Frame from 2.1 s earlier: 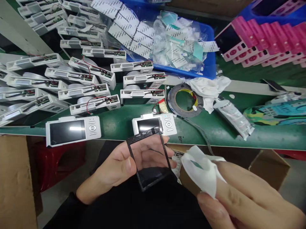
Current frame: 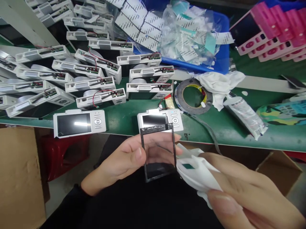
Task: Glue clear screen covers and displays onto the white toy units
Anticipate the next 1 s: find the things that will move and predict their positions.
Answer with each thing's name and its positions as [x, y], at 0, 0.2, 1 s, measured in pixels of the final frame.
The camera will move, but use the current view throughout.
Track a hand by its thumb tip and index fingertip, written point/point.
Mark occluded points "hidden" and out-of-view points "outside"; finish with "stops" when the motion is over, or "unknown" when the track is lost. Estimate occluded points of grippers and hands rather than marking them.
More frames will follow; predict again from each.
white wiping cloth with green sticker: [196, 172] [191, 172] [185, 193]
left hand: [143, 148]/[182, 139] [144, 149]/[182, 139] [150, 146]/[183, 139]
right hand: [208, 191]/[175, 162] [198, 191]/[166, 167] [180, 198]/[168, 206]

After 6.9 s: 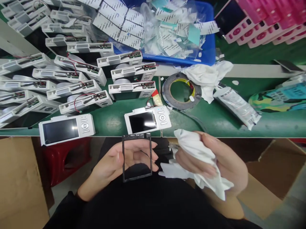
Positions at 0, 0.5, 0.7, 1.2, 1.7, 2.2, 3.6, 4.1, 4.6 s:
black-framed clear screen cover: [137, 157] [124, 158] [101, 157] [90, 154] [148, 130] [146, 121] hidden hidden [152, 136]
white wiping cloth with green sticker: [201, 159] [215, 116] stops
left hand: [117, 152]/[152, 145] [102, 152]/[139, 150] [81, 154]/[115, 149] [62, 181]/[101, 143] [142, 147]/[140, 107] [141, 137]/[135, 106] unknown

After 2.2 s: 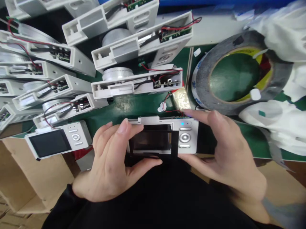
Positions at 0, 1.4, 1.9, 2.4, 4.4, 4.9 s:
black-framed clear screen cover: [153, 141] hidden hidden [160, 174] [133, 219] [134, 210]
right hand: [176, 146]/[217, 109] [171, 147]/[215, 107] [175, 155]/[220, 107] [167, 189]/[169, 155] unknown

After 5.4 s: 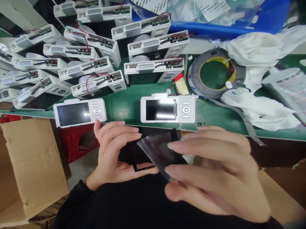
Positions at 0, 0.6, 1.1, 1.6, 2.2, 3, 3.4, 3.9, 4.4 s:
black-framed clear screen cover: [155, 150] [155, 148] [157, 152] [170, 144] [165, 130] [166, 107] [166, 106] [167, 106] [168, 108]
white toy camera unit: [168, 109] [168, 109] [168, 109] [168, 109] [168, 109] [173, 108] [173, 108] [169, 113] [167, 115]
left hand: [155, 165]/[139, 138] [151, 161]/[144, 136] [162, 164]/[144, 136] [149, 163]/[154, 144] [154, 137]/[161, 124] [160, 115]/[169, 97] [159, 115]/[169, 98] [158, 117]/[169, 95] [166, 122]/[168, 98]
right hand: [177, 184]/[174, 172] [143, 219]/[138, 166] [168, 157]/[161, 139] [177, 149]/[167, 140] [182, 141]/[183, 123] [185, 119]/[210, 66] [183, 121]/[212, 67] [181, 116]/[190, 84] [177, 120]/[177, 102]

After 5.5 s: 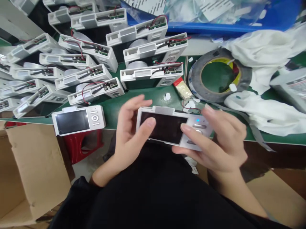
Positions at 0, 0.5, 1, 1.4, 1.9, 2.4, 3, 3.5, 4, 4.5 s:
black-framed clear screen cover: [163, 128] [157, 150] [146, 171] [153, 174] [141, 160] [137, 152] [139, 141] [148, 137] [152, 141] [145, 137]
white toy camera unit: [173, 128] [170, 144] [166, 154] [166, 152] [156, 145] [152, 140] [154, 132] [166, 131] [169, 134] [159, 128]
left hand: [154, 121]/[149, 100] [145, 142]/[123, 102] [137, 157]/[115, 128] [138, 161]/[131, 127] [130, 150]/[130, 140] [126, 139]/[129, 129] [129, 136]/[128, 116] [152, 152]/[137, 111] [140, 161]/[140, 118] [134, 132]/[134, 119]
right hand: [170, 141]/[180, 122] [173, 147]/[180, 153] unknown

